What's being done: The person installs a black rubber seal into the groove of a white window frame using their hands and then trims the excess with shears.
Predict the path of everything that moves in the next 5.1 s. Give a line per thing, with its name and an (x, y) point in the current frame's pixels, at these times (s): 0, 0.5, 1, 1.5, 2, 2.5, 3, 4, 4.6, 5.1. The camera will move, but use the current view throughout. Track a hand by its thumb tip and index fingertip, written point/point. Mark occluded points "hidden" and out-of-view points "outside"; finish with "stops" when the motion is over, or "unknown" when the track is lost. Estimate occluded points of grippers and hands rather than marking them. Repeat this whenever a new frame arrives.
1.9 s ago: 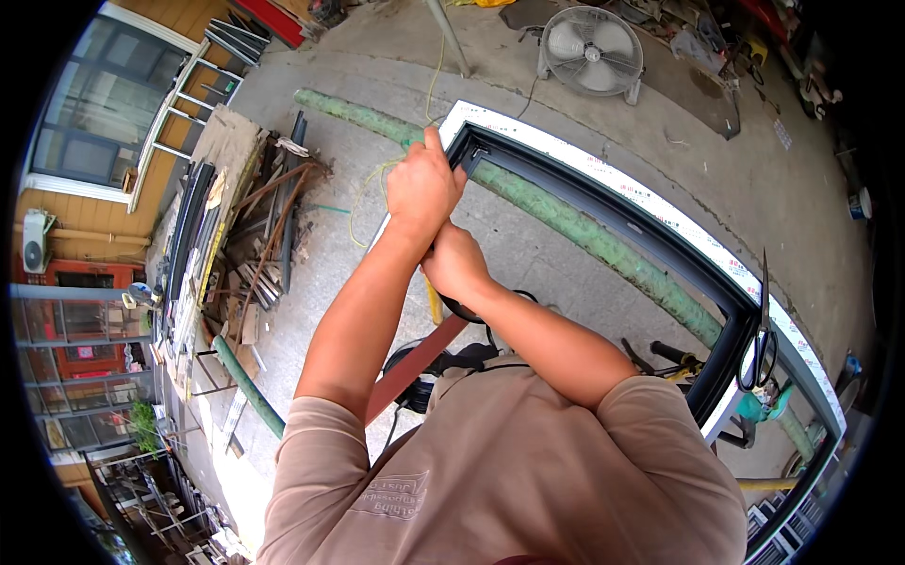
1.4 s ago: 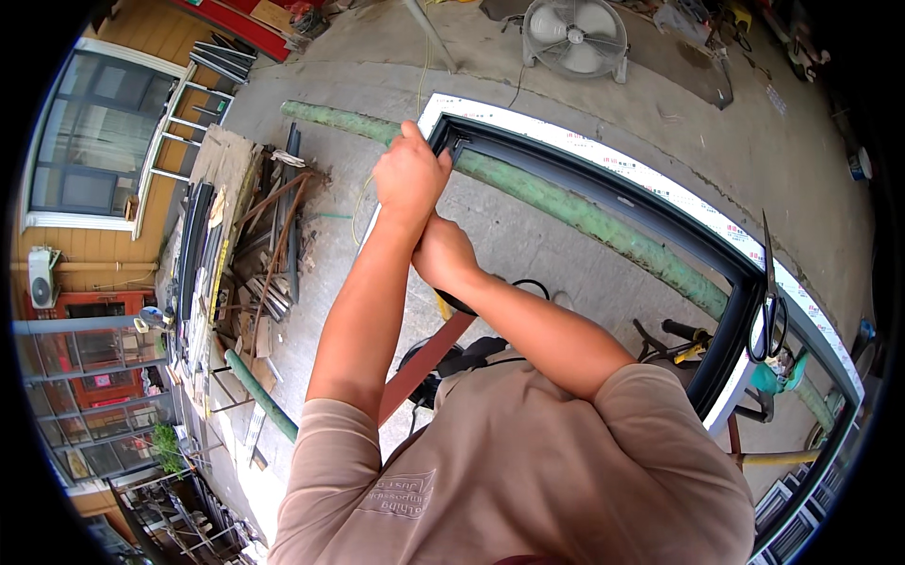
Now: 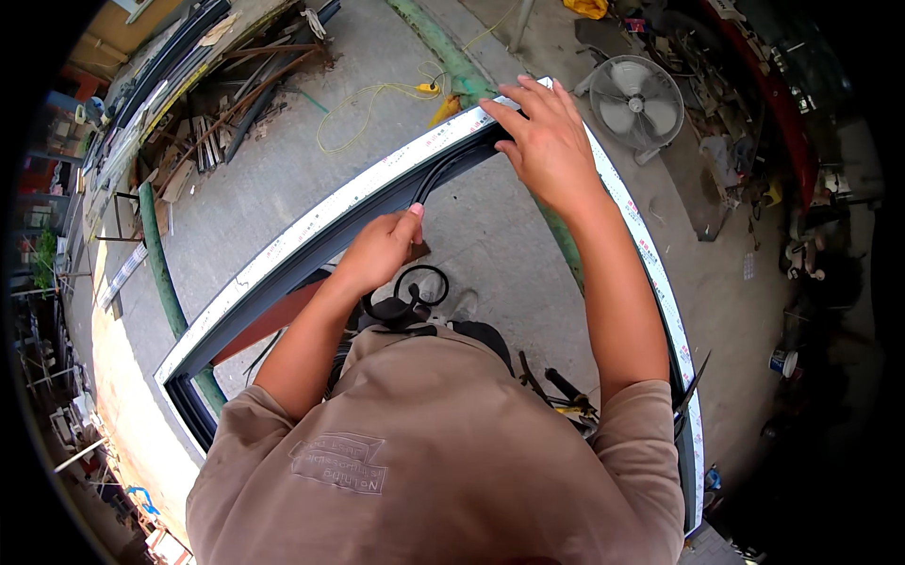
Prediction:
black rubber seal strip: (426, 186) (418, 185) (420, 183) (422, 180) (420, 180) (414, 182) (419, 186) (380, 221) (371, 252) (355, 251)
left hand: (419, 207)/(412, 246) (412, 199)/(406, 217) (406, 192)/(418, 226) (407, 189)/(420, 225) (407, 190)/(421, 225) (407, 188)/(421, 220) (401, 188)/(420, 220) (385, 187)/(403, 220) (391, 195)/(410, 222) (358, 275)/(344, 255)
right hand: (504, 139)/(491, 99) (494, 133)/(477, 102) (482, 141)/(472, 105) (463, 152)/(461, 110) (443, 163)/(443, 119) (427, 176)/(425, 133) (447, 186)/(471, 159) (389, 237)/(385, 245) (347, 290)/(361, 287) (346, 284)/(356, 283)

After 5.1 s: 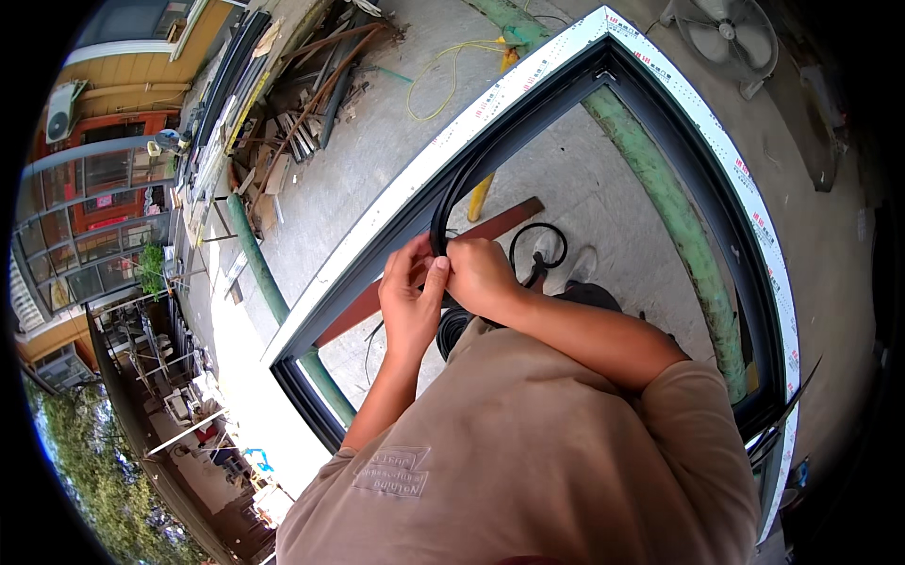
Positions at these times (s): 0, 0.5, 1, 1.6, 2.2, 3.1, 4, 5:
black rubber seal strip: (438, 233) (442, 212) (450, 192) (452, 186) (453, 188) (456, 180) (451, 188) (460, 224)
left hand: (441, 260)/(427, 239) (440, 226)/(437, 226) (442, 212)/(446, 209) (437, 201)/(442, 207) (441, 198)/(447, 203) (437, 197)/(445, 207) (442, 193)/(451, 202) (477, 251)/(457, 242)
right hand: (434, 266)/(446, 264) (458, 269)/(467, 255) (494, 171)/(441, 120) (490, 160)/(445, 119) (481, 170)/(437, 128) (489, 160)/(435, 127) (472, 191)/(422, 145) (476, 165)/(434, 126)

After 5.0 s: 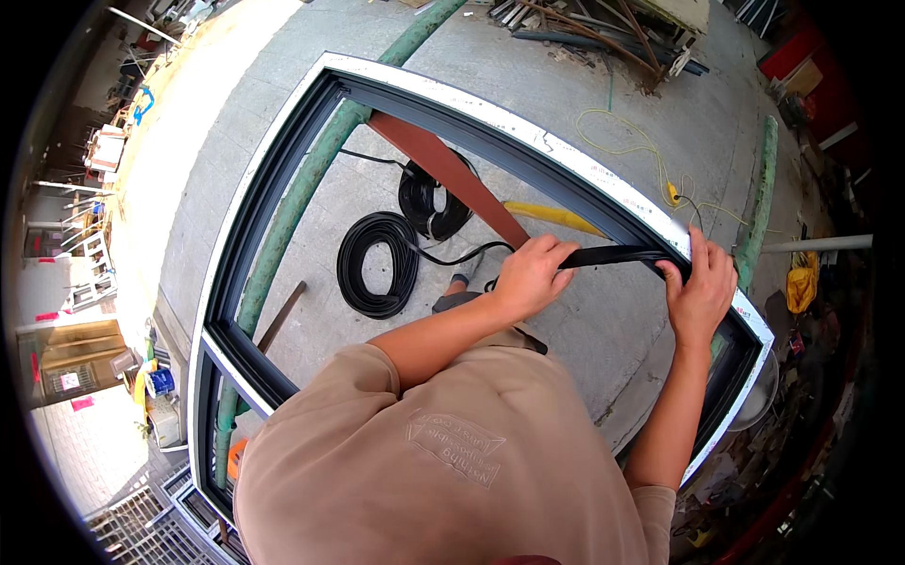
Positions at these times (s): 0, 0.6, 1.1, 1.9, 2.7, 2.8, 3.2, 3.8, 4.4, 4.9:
black rubber seal strip: (601, 256) (598, 261) (540, 210) (572, 245) (602, 215) (604, 217) (604, 215) (602, 216) (599, 213) (594, 208)
left hand: (572, 273)/(574, 252) (556, 279)/(561, 264) (505, 234)/(513, 234) (516, 219)/(517, 220) (583, 216)/(572, 197) (585, 214)/(574, 198) stops
right hand: (661, 263)/(692, 227) (660, 261)/(692, 227) (658, 262)/(692, 227) (656, 262)/(689, 228) (653, 262)/(687, 228) (649, 262)/(686, 227) (650, 254)/(685, 227) (642, 254)/(684, 226) (622, 237)/(660, 200) (605, 222)/(636, 184)

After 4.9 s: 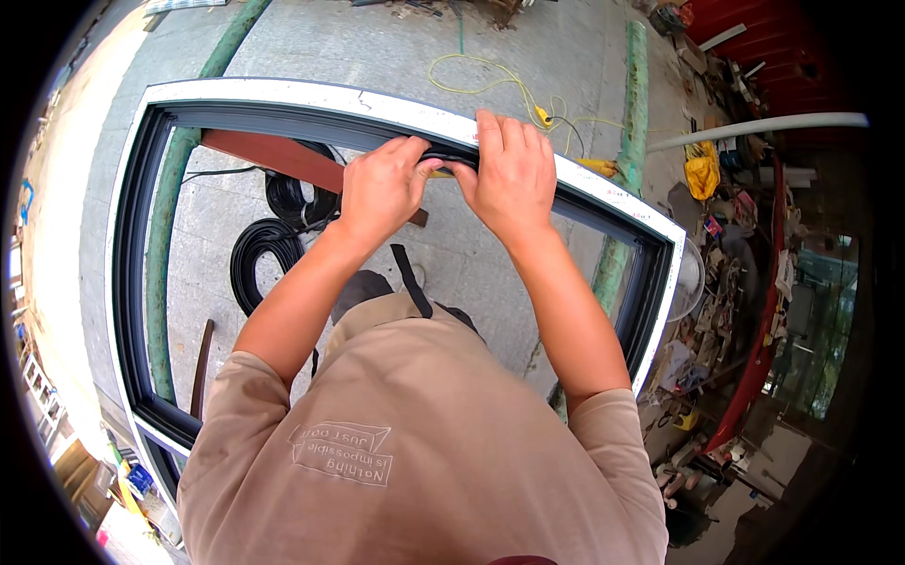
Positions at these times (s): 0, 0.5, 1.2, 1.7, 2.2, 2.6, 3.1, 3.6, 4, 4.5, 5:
black rubber seal strip: (443, 154) (451, 154) (452, 156) (452, 154) (424, 165) (399, 158) (394, 147) (391, 146) (391, 142) stops
left hand: (437, 163)/(425, 151) (437, 160)/(425, 151) (435, 160)/(420, 153) (435, 160)/(419, 154) (415, 185)/(405, 171) (374, 179)/(363, 166) (376, 155)/(362, 148) (383, 154)/(368, 150) (387, 150)/(368, 156) stops
right hand: (460, 165)/(483, 117) (483, 174)/(501, 120) (543, 193)/(563, 144) (503, 188)/(528, 126) (462, 168)/(467, 110) (461, 169)/(468, 110) (428, 164)/(440, 98) (422, 158)/(430, 98) (411, 154)/(428, 107) (406, 154)/(431, 114) (428, 162)/(440, 109)

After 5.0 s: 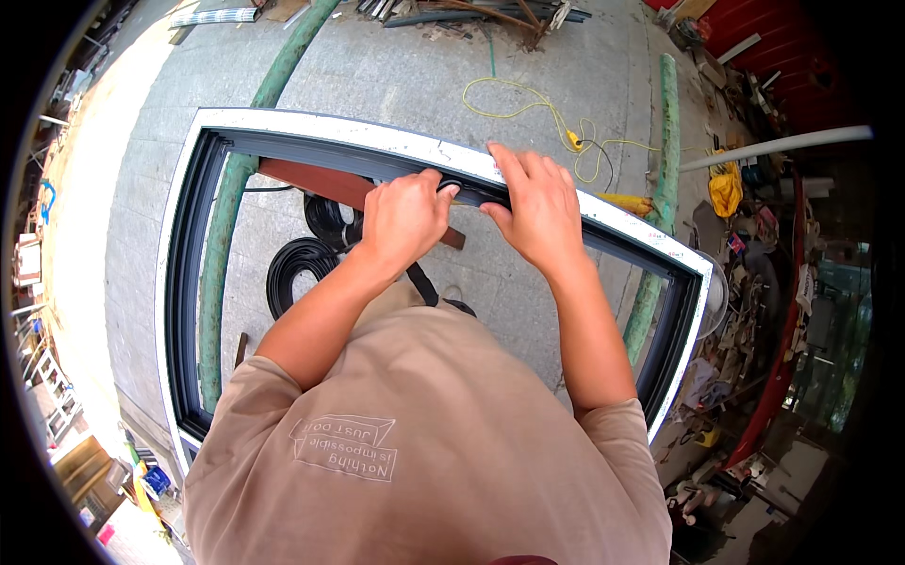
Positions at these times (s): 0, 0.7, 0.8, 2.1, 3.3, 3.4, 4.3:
black rubber seal strip: (452, 181) (454, 181) (454, 181) (412, 214) (383, 215) (373, 206) (374, 166)
left hand: (452, 190)/(431, 196) (454, 190)/(434, 193) (454, 190)/(434, 193) (388, 248)/(385, 244) (326, 251)/(327, 246) (320, 239)/(321, 238) (332, 185)/(326, 169)
right hand: (490, 205)/(502, 157) (504, 207)/(520, 160) (503, 206)/(520, 160) (477, 195)/(469, 136) (499, 211)/(488, 144) (497, 209)/(486, 143) (475, 198)/(480, 138)

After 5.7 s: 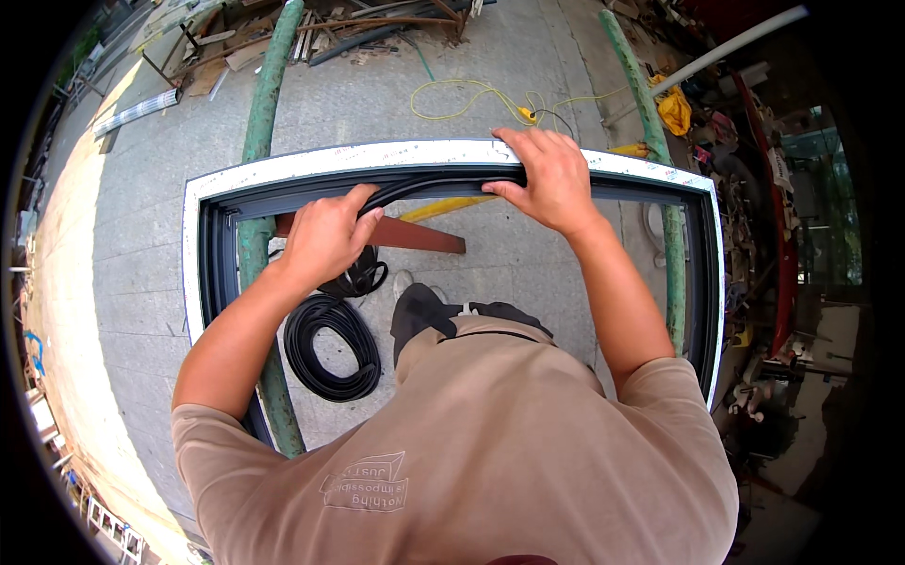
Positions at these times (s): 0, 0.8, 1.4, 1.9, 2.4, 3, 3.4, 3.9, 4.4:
black rubber seal strip: (410, 184) (414, 182) (402, 184) (400, 185) (387, 184) (394, 183) (400, 183) (402, 179) (393, 180)
left hand: (377, 214)/(370, 194) (379, 212)/(376, 188) (380, 206)/(373, 187) (379, 204)/(368, 187) (378, 203)/(363, 194) (380, 200)/(362, 195) (377, 202)/(363, 195) (374, 201)/(357, 195) (365, 201)/(345, 190)
right hand: (490, 190)/(500, 136) (492, 183)/(503, 133) (452, 185)/(453, 131) (450, 187)/(453, 132) (415, 190)/(418, 134) (463, 185)/(467, 128) (478, 188)/(505, 128) (464, 188)/(499, 137) (490, 187)/(493, 132)

